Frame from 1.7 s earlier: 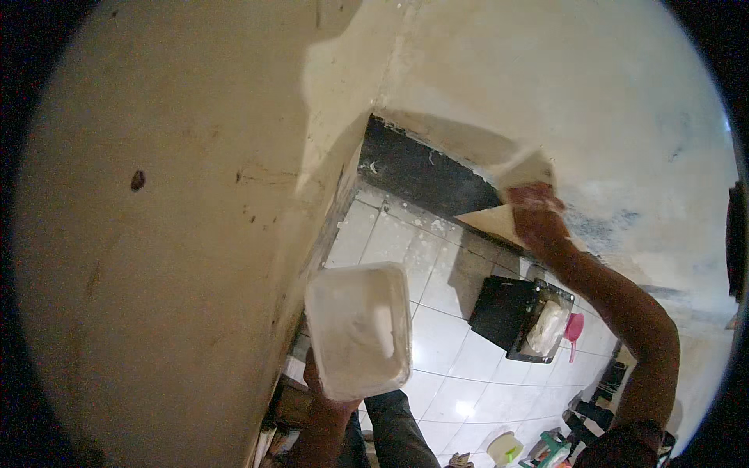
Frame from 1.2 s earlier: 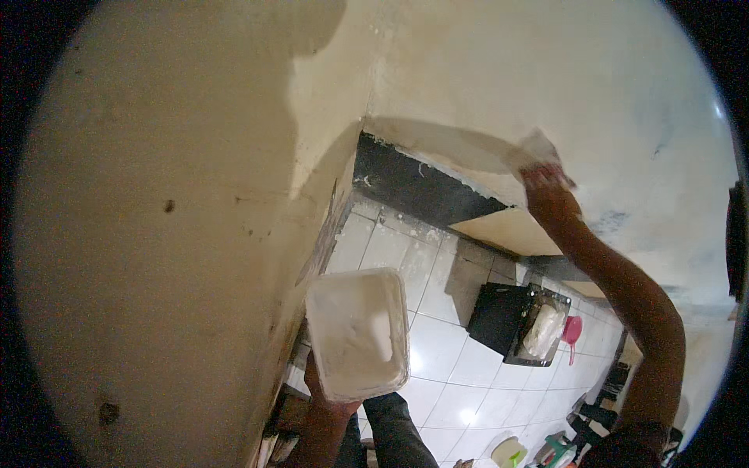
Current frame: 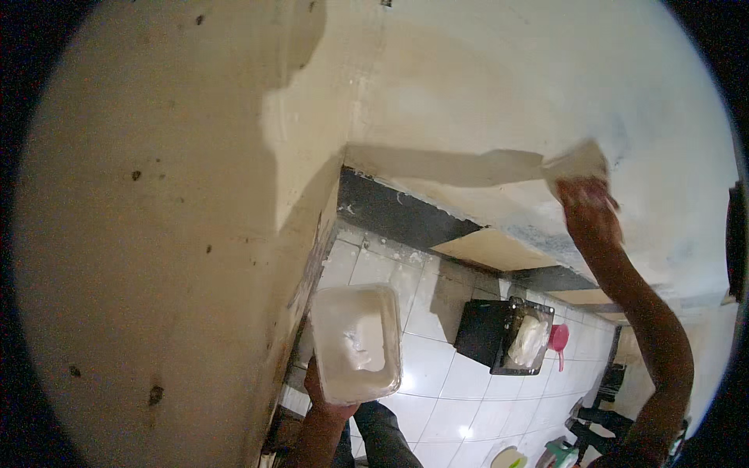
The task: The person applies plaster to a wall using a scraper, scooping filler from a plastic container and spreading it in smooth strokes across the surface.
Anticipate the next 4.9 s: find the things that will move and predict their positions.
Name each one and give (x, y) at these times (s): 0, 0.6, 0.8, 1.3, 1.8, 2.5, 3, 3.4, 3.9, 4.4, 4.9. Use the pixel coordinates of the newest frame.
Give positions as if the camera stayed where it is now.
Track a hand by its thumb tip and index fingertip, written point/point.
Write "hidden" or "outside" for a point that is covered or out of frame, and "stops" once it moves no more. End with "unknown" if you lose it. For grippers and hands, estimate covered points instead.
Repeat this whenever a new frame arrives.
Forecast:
red plastic scraper: (578, 168) (559, 161) (612, 222) (461, 164) (561, 203) (543, 176) (567, 183) (503, 159) (504, 214) (535, 133) (548, 190)
left hand: (315, 355)/(338, 333) (311, 348)/(341, 323) (315, 346)/(343, 324) (325, 350)/(354, 325) (317, 350)/(343, 327) (328, 352)/(359, 330) (322, 352)/(352, 331) (327, 355)/(356, 329) stops
right hand: (516, 183)/(509, 157) (546, 192)/(536, 172) (594, 247)/(597, 224) (448, 200)/(457, 180) (534, 229)/(542, 218) (521, 197)/(525, 185) (551, 169)/(561, 170) (480, 197)/(491, 175) (496, 240)/(500, 215) (515, 165)/(520, 137) (528, 223)/(536, 207)

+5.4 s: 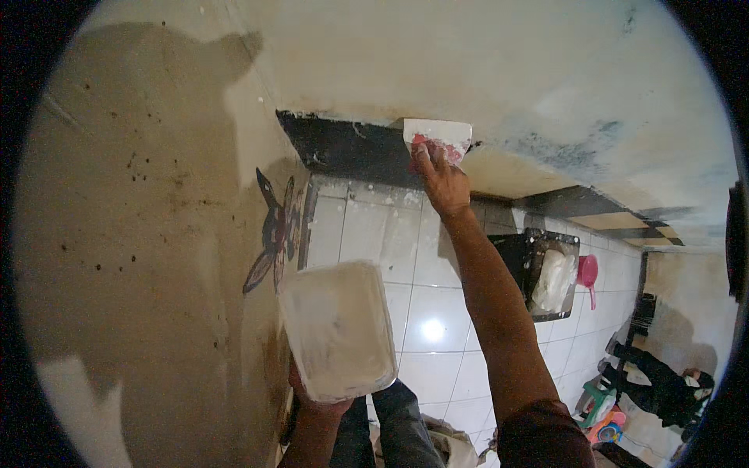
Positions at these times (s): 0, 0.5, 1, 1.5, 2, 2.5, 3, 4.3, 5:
red plastic scraper: (438, 139) (447, 143) (433, 123) (457, 185) (459, 165) (460, 123) (440, 159) (359, 141) (321, 140)
clear rectangular plastic container of filler: (338, 331) (331, 332) (340, 331) (340, 336) (345, 333) (342, 331) (331, 335) (310, 346) (306, 346)
left hand: (293, 352)/(320, 320) (300, 343)/(329, 312) (298, 346)/(326, 317) (301, 343)/(325, 315) (302, 343)/(325, 316) (296, 342)/(320, 314) (285, 348)/(308, 316) (270, 360)/(293, 332) (264, 364)/(286, 333)
right hand: (430, 166)/(425, 143) (438, 161)/(434, 145) (413, 141)/(410, 127) (459, 207)/(469, 193) (459, 181)/(458, 178) (470, 125)/(461, 123) (446, 161)/(439, 159) (368, 138)/(366, 139) (325, 137)/(318, 139)

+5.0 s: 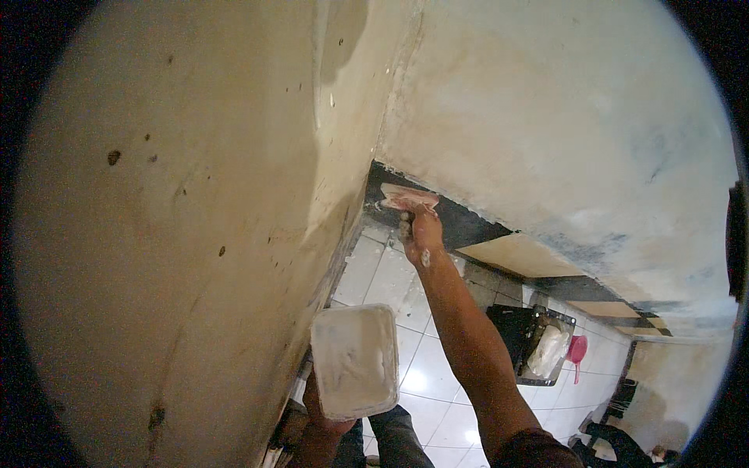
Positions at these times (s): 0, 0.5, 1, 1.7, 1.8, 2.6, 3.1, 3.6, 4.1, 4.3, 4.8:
red plastic scraper: (408, 198) outside (454, 233) (449, 214) (443, 215) (485, 228) (489, 63) (560, 78) (560, 100) (558, 75) (549, 221)
clear rectangular plastic container of filler: (355, 362) (363, 364) (359, 373) (361, 367) (360, 368) (371, 369) (362, 371) (373, 376) (383, 365) (401, 371) (392, 371)
left hand: (312, 369)/(337, 348) (326, 371)/(347, 352) (332, 371)/(364, 349) (322, 372)/(348, 352) (327, 370)/(353, 351) (327, 371)/(352, 353) (334, 379)/(352, 356) (324, 381)/(370, 351) (337, 375)/(368, 347) (357, 376)/(393, 349) (350, 374)/(377, 350)
right hand: (413, 197)/(406, 197) (548, 4)/(527, 4) (452, 237)/(449, 237) (454, 221)/(448, 214) (443, 219)/(436, 214) (467, 259)/(471, 243) (492, 152)/(477, 119) (557, 141)/(551, 115) (552, 177)/(547, 142) (560, 149)/(550, 117) (533, 264)/(535, 241)

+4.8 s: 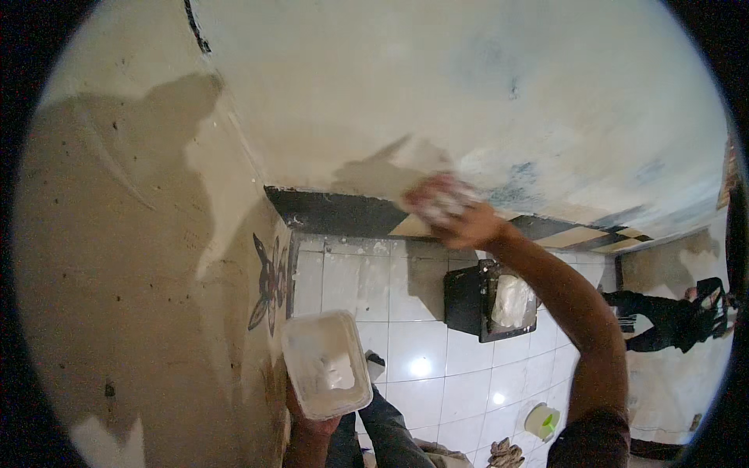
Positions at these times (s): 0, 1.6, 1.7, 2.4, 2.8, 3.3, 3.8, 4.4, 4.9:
red plastic scraper: (431, 181) (440, 182) (416, 185) (443, 190) (364, 231) (370, 174) (330, 201) (335, 142) (332, 172)
clear rectangular plastic container of filler: (326, 365) (321, 375) (318, 376) (305, 381) (304, 377) (307, 376) (304, 377) stops
left hand: (288, 376)/(309, 351) (292, 391)/(309, 367) (291, 389)/(309, 366) (278, 391)/(300, 366) stops
right hand: (433, 227)/(417, 206) (453, 229)/(431, 209) (431, 241)/(407, 226) (454, 228)/(437, 210) (375, 239)/(376, 235) (382, 172)/(381, 169) (334, 199)/(329, 196) (315, 176)/(323, 167) (324, 191)/(312, 173)

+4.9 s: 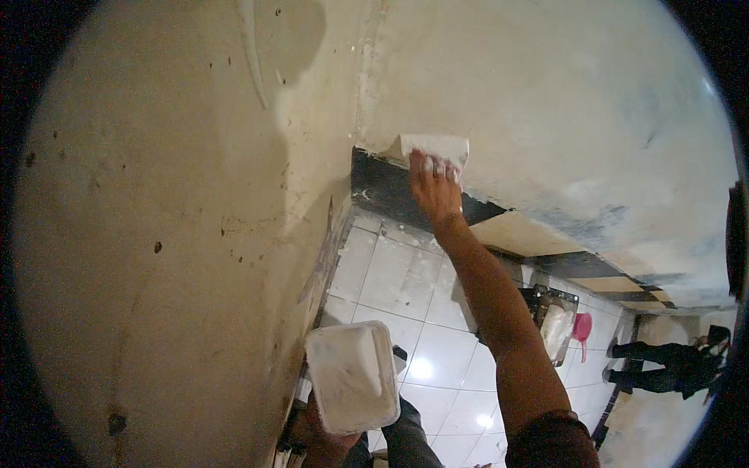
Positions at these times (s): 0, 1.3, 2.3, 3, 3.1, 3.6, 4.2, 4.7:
red plastic scraper: (435, 154) (427, 135) (388, 190) (516, 239) (506, 238) (467, 223) (605, 131) (453, 207)
clear rectangular plastic container of filler: (352, 378) hidden (343, 384) (377, 380) (380, 379) (375, 379) (387, 379) (362, 382)
right hand: (420, 173)/(415, 150) (400, 157)/(402, 137) (382, 226)/(378, 209) (528, 254)/(524, 242) (512, 261)/(514, 249) (467, 233)/(472, 228) (615, 144)/(605, 134) (450, 214)/(450, 204)

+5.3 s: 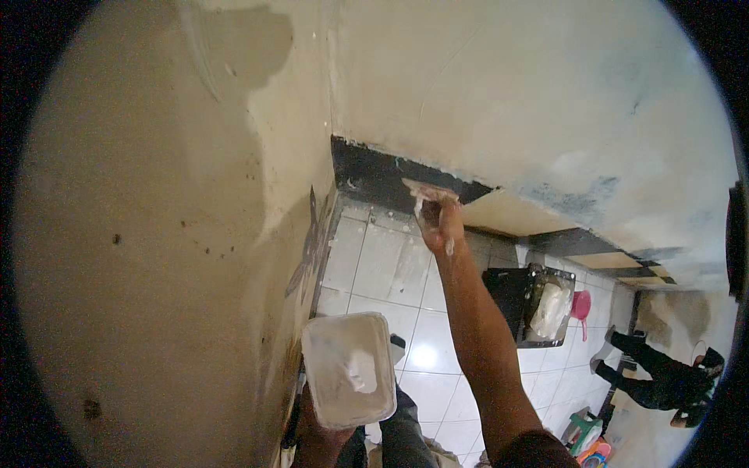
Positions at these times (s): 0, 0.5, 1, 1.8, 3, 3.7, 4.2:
red plastic scraper: (431, 191) (422, 190) outside (391, 73) (387, 149) outside (442, 191)
clear rectangular plastic container of filler: (349, 370) (349, 373) (354, 376) (331, 380) (334, 379) (344, 385) (347, 386)
left hand: (313, 370)/(347, 350) (320, 364)/(358, 341) (325, 370)/(363, 341) (293, 387)/(321, 364) (297, 377)/(328, 355) (299, 387)/(341, 359) (306, 395)/(331, 377)
right hand: (434, 188)/(427, 183) (422, 197)/(424, 192) outside (396, 65)/(384, 64) (394, 157)/(388, 148) outside (447, 192)/(447, 192)

